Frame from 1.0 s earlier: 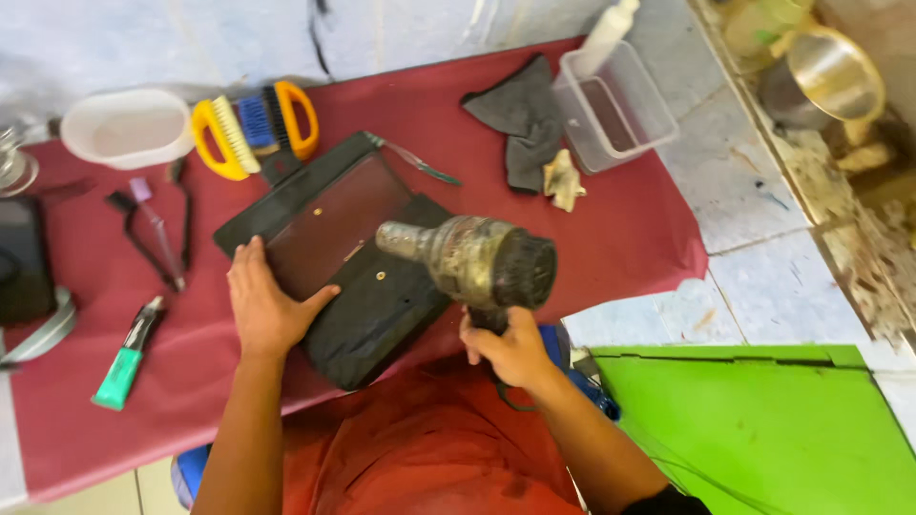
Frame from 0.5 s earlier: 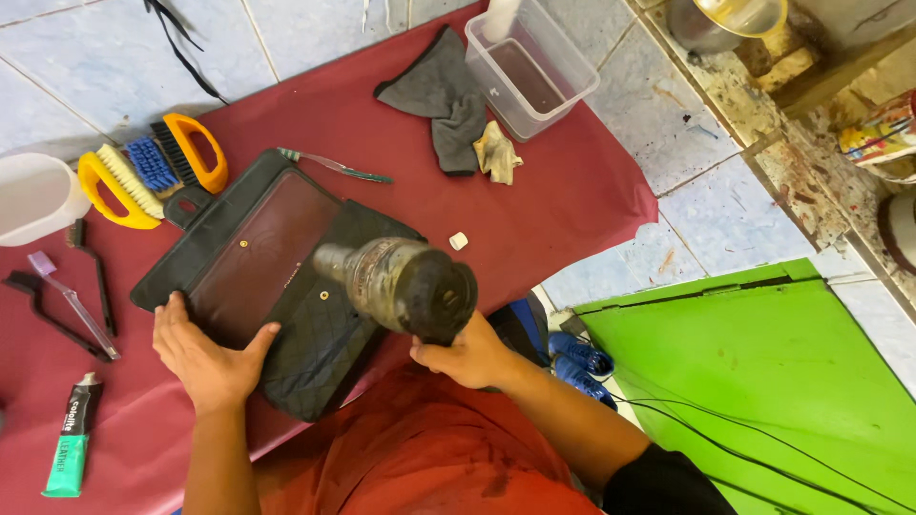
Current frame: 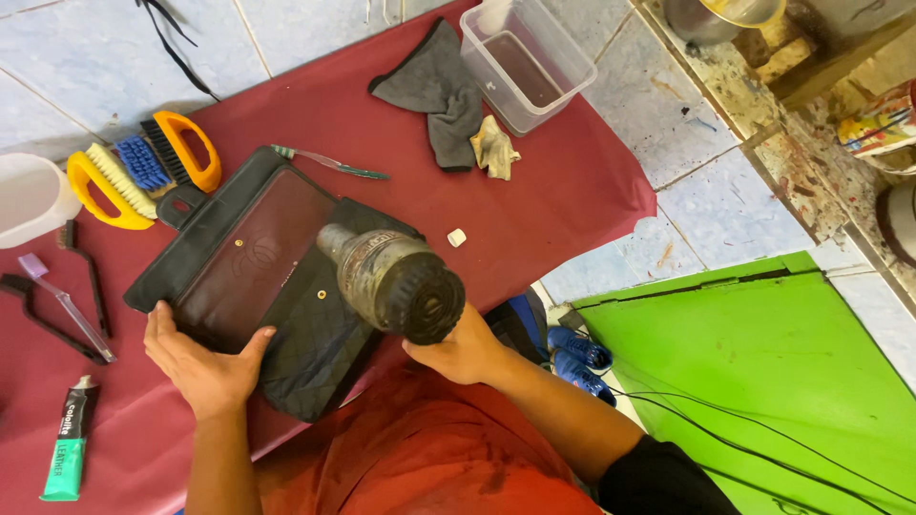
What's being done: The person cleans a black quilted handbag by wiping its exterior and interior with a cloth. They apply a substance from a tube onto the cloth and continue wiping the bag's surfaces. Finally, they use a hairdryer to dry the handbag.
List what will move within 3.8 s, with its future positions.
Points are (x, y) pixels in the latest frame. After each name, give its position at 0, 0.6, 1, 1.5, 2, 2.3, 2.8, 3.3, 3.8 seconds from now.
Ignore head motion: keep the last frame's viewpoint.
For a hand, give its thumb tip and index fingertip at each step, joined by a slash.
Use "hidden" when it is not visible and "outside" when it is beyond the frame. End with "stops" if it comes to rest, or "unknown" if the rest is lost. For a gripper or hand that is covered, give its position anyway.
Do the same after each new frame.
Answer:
worn silver and black hairdryer: (395, 280) (409, 282) (412, 279) (413, 277) (401, 270) (386, 276) (419, 235) (364, 234) (441, 232)
black quilted handbag: (279, 280) (279, 282) (275, 284) (276, 288) (278, 286) (284, 293) (281, 292) (273, 301) (298, 284)
left hand: (272, 326)/(161, 305) (262, 343)/(164, 305) (258, 346)/(163, 307) (255, 338)/(159, 309) (249, 334)/(141, 312) (206, 327)/(155, 313) (246, 375)/(255, 358) (258, 391)/(268, 376) (233, 275)/(230, 259)
right hand: (406, 341)/(415, 340) (418, 347)/(422, 360) (416, 344)/(424, 361) (412, 341)/(419, 360) (400, 341)/(407, 361) (390, 344)/(396, 360) (414, 318)/(413, 314) (374, 318)/(372, 305) (437, 315)/(436, 304)

